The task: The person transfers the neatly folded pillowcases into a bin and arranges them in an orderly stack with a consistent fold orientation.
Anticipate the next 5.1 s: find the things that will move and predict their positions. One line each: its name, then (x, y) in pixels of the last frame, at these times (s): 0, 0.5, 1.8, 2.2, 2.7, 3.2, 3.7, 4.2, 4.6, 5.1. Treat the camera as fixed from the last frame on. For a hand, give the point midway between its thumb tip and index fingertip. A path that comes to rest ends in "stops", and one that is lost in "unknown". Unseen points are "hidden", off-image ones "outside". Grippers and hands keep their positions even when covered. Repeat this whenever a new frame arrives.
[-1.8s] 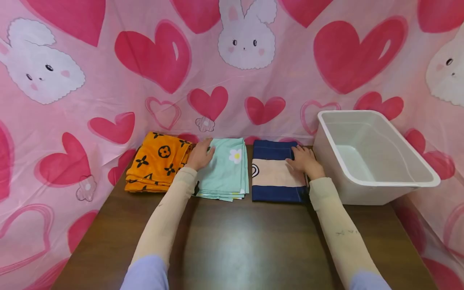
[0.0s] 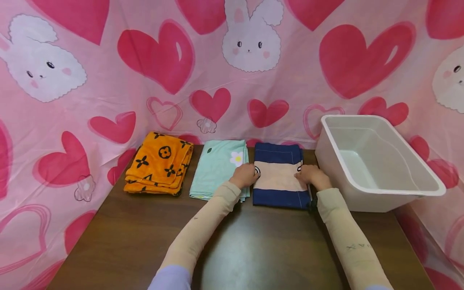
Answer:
navy and cream pillowcase: (279, 175) (279, 175) (278, 175) (278, 175) (275, 173) (273, 171) (273, 169) (275, 164) (279, 160) (288, 154)
left hand: (256, 177) (258, 177) (259, 172) (259, 169) (254, 167) (251, 165) (251, 162) (252, 159) (254, 154) (261, 148)
right hand: (300, 180) (300, 174) (298, 169) (298, 168) (296, 165) (293, 160) (293, 157) (297, 153) (302, 149) (311, 143)

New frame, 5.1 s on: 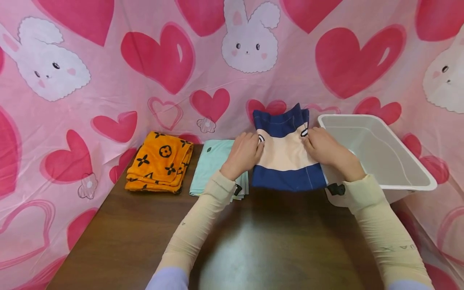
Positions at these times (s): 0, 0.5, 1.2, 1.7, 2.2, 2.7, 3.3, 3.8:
navy and cream pillowcase: (285, 151) (294, 145) (305, 142) (315, 140) (330, 135) (344, 134) (355, 134) (364, 137)
left hand: (259, 146) (268, 139) (279, 133) (289, 130) (304, 126) (319, 125) (330, 123) (339, 128)
right hand: (307, 141) (316, 136) (328, 132) (337, 129) (355, 123) (367, 122) (377, 120) (388, 122)

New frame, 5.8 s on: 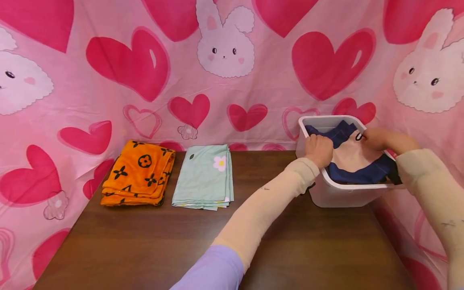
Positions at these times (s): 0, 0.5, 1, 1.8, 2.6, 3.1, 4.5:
navy and cream pillowcase: (351, 155) (351, 160) (342, 169) stops
left hand: (330, 147) (331, 149) (318, 137) (268, 134) (223, 158) (202, 170) (181, 176)

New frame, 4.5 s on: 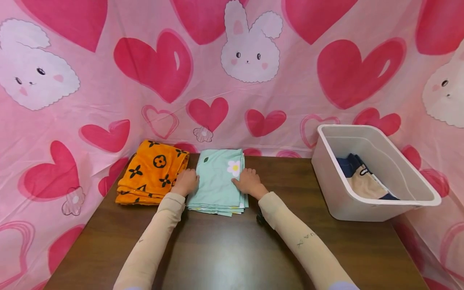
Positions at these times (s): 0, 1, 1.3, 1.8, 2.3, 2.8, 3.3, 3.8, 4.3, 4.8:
mint green daisy pillowcase: (218, 180) (220, 184) (221, 186) (222, 185) (223, 184) (227, 182) (231, 181) (236, 179) (243, 178) (250, 174)
left hand: (195, 179) (198, 183) (199, 183) (201, 181) (203, 179) (206, 175) (209, 174) (213, 173) (219, 171) (226, 166)
right hand: (238, 179) (237, 183) (239, 183) (239, 182) (238, 180) (242, 178) (245, 175) (250, 173) (257, 171) (264, 168)

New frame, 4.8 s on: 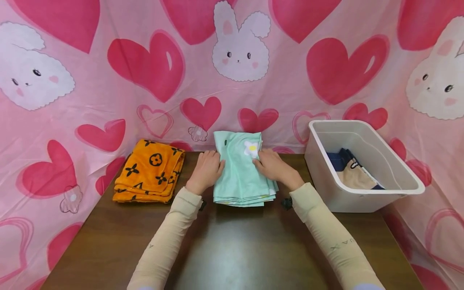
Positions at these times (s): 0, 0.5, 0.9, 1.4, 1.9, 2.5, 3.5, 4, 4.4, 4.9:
mint green daisy pillowcase: (241, 168) (247, 165) (250, 163) (254, 161) (259, 158) (265, 155) (277, 151) (287, 147) (293, 146) (295, 144)
left hand: (220, 163) (225, 160) (228, 158) (232, 155) (235, 152) (240, 149) (253, 143) (262, 140) (266, 139) (270, 136)
right hand: (256, 163) (262, 158) (266, 156) (271, 154) (279, 151) (284, 146) (299, 141) (306, 137) (310, 132) (313, 129)

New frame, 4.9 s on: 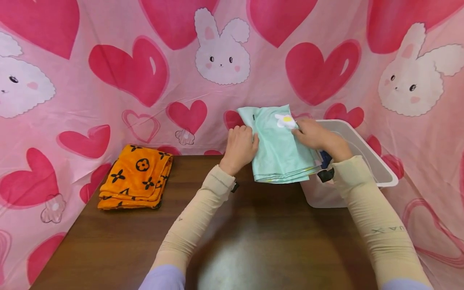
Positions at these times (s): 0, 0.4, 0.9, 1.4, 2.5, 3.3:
mint green daisy pillowcase: (277, 143) (284, 142) (290, 141) (300, 143) (318, 141) (332, 141)
left hand: (253, 137) (258, 134) (265, 134) (275, 137) (297, 137) (309, 137)
right hand: (294, 129) (301, 127) (309, 127) (318, 128) (340, 126) (354, 127)

